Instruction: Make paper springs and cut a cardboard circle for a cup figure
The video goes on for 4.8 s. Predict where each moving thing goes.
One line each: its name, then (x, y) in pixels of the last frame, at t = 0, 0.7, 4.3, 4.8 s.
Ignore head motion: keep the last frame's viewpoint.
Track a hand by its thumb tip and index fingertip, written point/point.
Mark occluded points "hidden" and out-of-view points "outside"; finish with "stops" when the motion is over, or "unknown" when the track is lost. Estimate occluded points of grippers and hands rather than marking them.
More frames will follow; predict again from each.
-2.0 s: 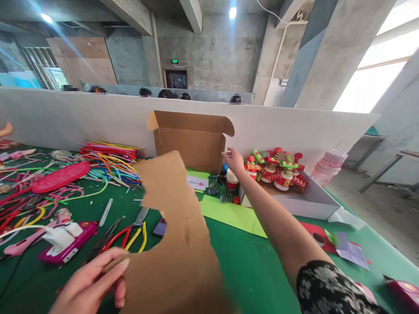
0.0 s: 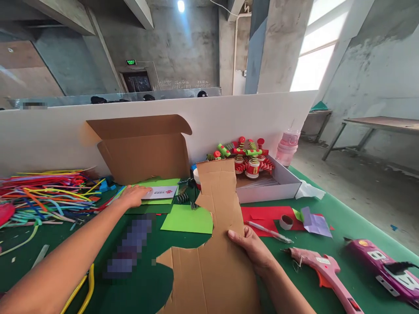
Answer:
narrow cardboard strip with rounded end: (152, 193) (146, 179) (124, 221) (124, 221)
torn cardboard sheet with cutouts: (216, 255) (216, 255) outside outside
left hand: (140, 200)/(151, 192) (151, 176)/(149, 173) (159, 254)/(150, 236) outside

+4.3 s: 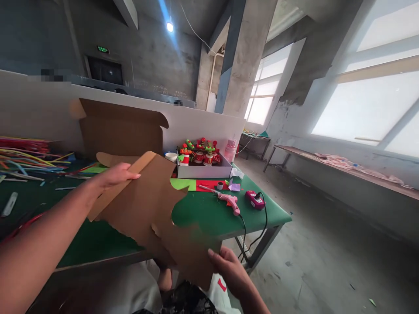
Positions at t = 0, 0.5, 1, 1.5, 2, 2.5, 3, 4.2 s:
torn cardboard sheet with cutouts: (149, 209) (155, 203) (151, 210) (145, 210) (137, 214) (146, 204) (149, 203) (150, 198)
left hand: (150, 170)/(139, 171) (158, 209)/(168, 200) (151, 229)/(158, 219) (133, 237)/(143, 230) (134, 270)/(149, 250) (160, 246)/(173, 235) (165, 222)/(168, 212) (170, 225)/(174, 209)
right hand: (209, 248)/(203, 256) (188, 247)/(182, 249) (173, 246)/(171, 249) (155, 246)/(152, 260) (157, 243)/(153, 268) (196, 214)/(198, 221) (187, 231)/(185, 228) (165, 222)/(178, 205)

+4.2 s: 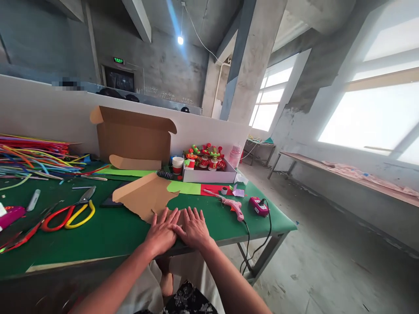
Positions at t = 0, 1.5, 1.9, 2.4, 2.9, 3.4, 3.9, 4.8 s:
red and white paper cup: (177, 164) (177, 164) (177, 164) (179, 162) (179, 162) (180, 152) (195, 187) (193, 214)
left hand: (175, 227)/(180, 212) (177, 216)/(176, 206) (174, 160)/(174, 165) (182, 160)/(181, 157) (183, 159)/(181, 156) (179, 147)/(179, 152) (191, 190)/(190, 195) (189, 232)/(193, 230)
right hand: (171, 223)/(183, 208) (189, 233)/(187, 219) (193, 216)/(190, 213) (186, 219)/(188, 217) (188, 217)/(188, 218) (190, 219)/(189, 218) (208, 193)/(207, 183) (187, 214)/(192, 198)

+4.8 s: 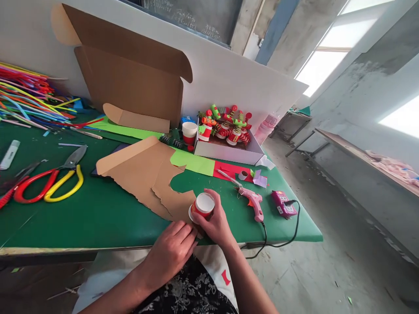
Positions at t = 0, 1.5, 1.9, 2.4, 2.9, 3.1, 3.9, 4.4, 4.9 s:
white pen: (228, 177) (229, 180) (207, 158) (168, 185) (184, 185) (185, 184) (174, 194) (171, 208) (171, 215)
left hand: (194, 238)/(200, 234) (226, 174)/(224, 178) (203, 167)/(203, 169) (180, 193)/(176, 194) (188, 193)/(187, 195) (188, 194)/(189, 195) (181, 203)/(180, 204) (182, 214)/(180, 218) (183, 218)/(182, 224)
right hand: (195, 212)/(204, 191) (188, 222)/(199, 195) (191, 219)/(200, 194) (194, 215)/(201, 194) stops

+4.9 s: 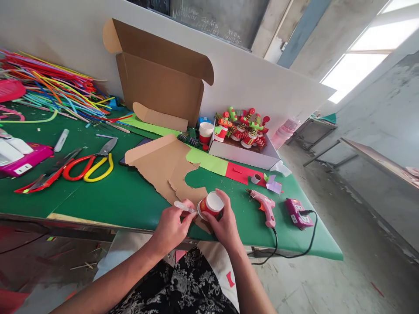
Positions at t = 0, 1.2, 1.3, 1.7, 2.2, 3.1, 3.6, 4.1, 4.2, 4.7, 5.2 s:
white pen: (185, 208) (195, 247) (195, 248) (189, 235) (173, 221) (205, 227) (207, 223) (238, 173) (226, 169) (206, 176) (206, 177)
left hand: (195, 211)/(194, 216) (205, 236)/(211, 233) (205, 234)/(210, 233) (199, 227)/(202, 228) (190, 215)/(192, 215) (213, 214)/(226, 204) (218, 216)/(224, 195) (218, 217)/(225, 209) (218, 215)/(224, 208) (211, 214)/(220, 208) (210, 213)/(219, 206)
right hand: (204, 210)/(213, 190) (207, 211)/(214, 190) (207, 211)/(214, 190) (207, 211)/(214, 191) (207, 211)/(215, 191) (216, 215)/(228, 190) (225, 203)/(219, 207) (228, 172)/(225, 178) (216, 171)/(217, 177) (200, 181)/(201, 187) (201, 183)/(201, 190)

